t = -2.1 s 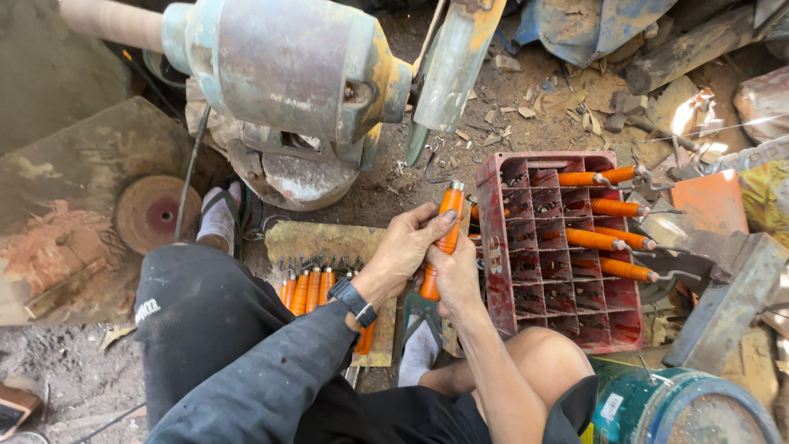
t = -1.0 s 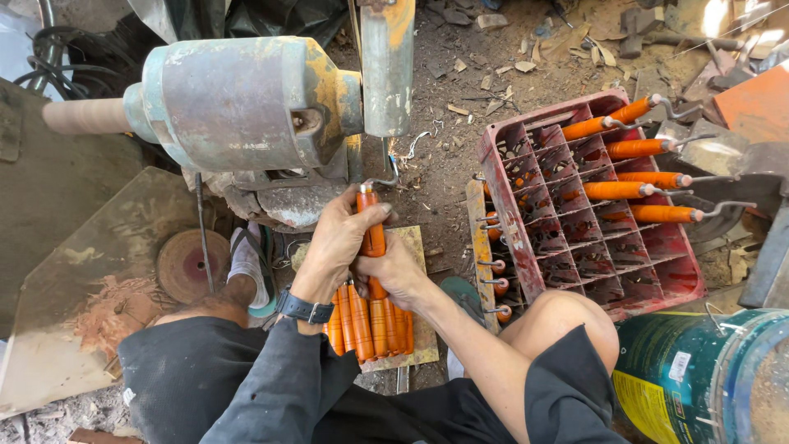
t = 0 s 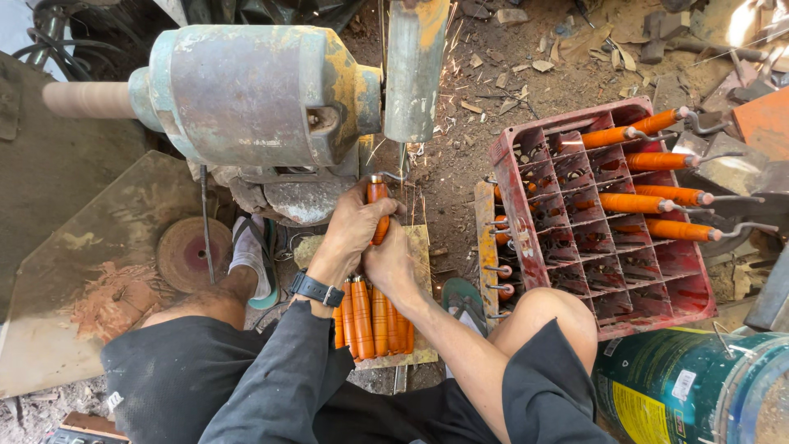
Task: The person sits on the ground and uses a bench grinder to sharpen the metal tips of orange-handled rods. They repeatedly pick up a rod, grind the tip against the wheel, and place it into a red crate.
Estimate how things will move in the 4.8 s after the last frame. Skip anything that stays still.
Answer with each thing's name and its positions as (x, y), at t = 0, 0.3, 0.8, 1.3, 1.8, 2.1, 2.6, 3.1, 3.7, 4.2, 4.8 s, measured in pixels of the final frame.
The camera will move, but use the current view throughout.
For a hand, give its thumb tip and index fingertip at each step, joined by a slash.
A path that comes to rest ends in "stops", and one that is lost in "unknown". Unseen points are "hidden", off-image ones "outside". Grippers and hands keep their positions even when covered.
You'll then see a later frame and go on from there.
orange-handled rod with bent metal tip: (380, 220) (383, 218) (386, 218) (385, 218) (378, 222) (373, 228) (373, 236) (383, 244) (394, 256) (403, 273) (412, 314)
left hand: (391, 203)/(391, 185) (396, 204)/(392, 184) (398, 204)/(395, 185) (397, 204)/(396, 188) (392, 207)/(391, 187) (389, 213)/(385, 195) (392, 221)/(382, 205) (399, 225)/(383, 214) (415, 237)/(392, 230) (427, 262)/(404, 245) (426, 295)/(408, 287)
right hand: (357, 237)/(367, 223) (364, 232)/(378, 216) (371, 234)/(390, 221) (372, 234)/(393, 222) (360, 240)/(382, 218) (350, 242)/(360, 226) (351, 250)/(352, 250) (364, 271)/(367, 268) (385, 293)/(383, 289) (392, 307)/(377, 285) (419, 299)/(429, 274)

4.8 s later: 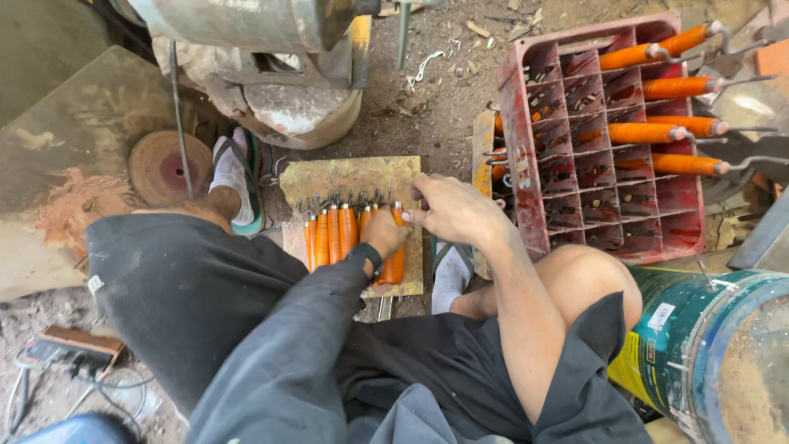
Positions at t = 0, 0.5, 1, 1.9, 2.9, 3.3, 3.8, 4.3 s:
orange-handled rod with bent metal tip: (646, 133) (646, 133) (646, 133) (554, 90) (453, 150) (473, 148) (474, 143) (460, 144)
left hand: (411, 227)/(393, 218) (416, 239)/(408, 235) (468, 232)/(460, 229) (439, 178)/(430, 169) (453, 110)/(459, 111) (449, 107)/(462, 116) (455, 111)/(473, 109) (443, 113)/(460, 112)
right hand: (405, 215)/(418, 191) (414, 218)/(425, 193) (682, 133)/(673, 140) (593, 17)/(587, 12) (461, 120)/(461, 109) (495, 111)/(458, 134) (497, 110)/(460, 128) (442, 146)/(461, 121)

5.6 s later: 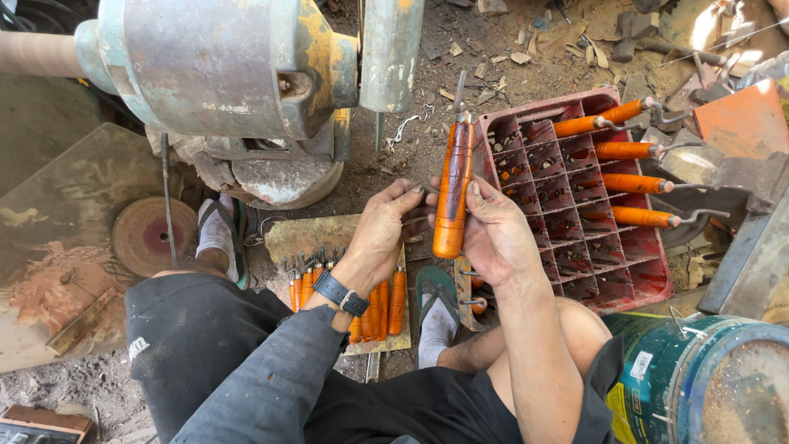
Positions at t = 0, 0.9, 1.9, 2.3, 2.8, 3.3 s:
orange-handled rod with bent metal tip: (454, 186) (445, 224) (444, 214) (429, 191) stops
left hand: (417, 189)/(427, 192) (434, 189)/(440, 172) (442, 199)/(438, 185) (437, 177)/(435, 164) (439, 189)/(434, 172) (438, 181)/(433, 165)
right hand: (473, 185)/(450, 171) (447, 228)/(450, 205) (446, 215)/(444, 192) (417, 198)/(414, 191) (419, 200)/(420, 188) (415, 193)/(413, 182)

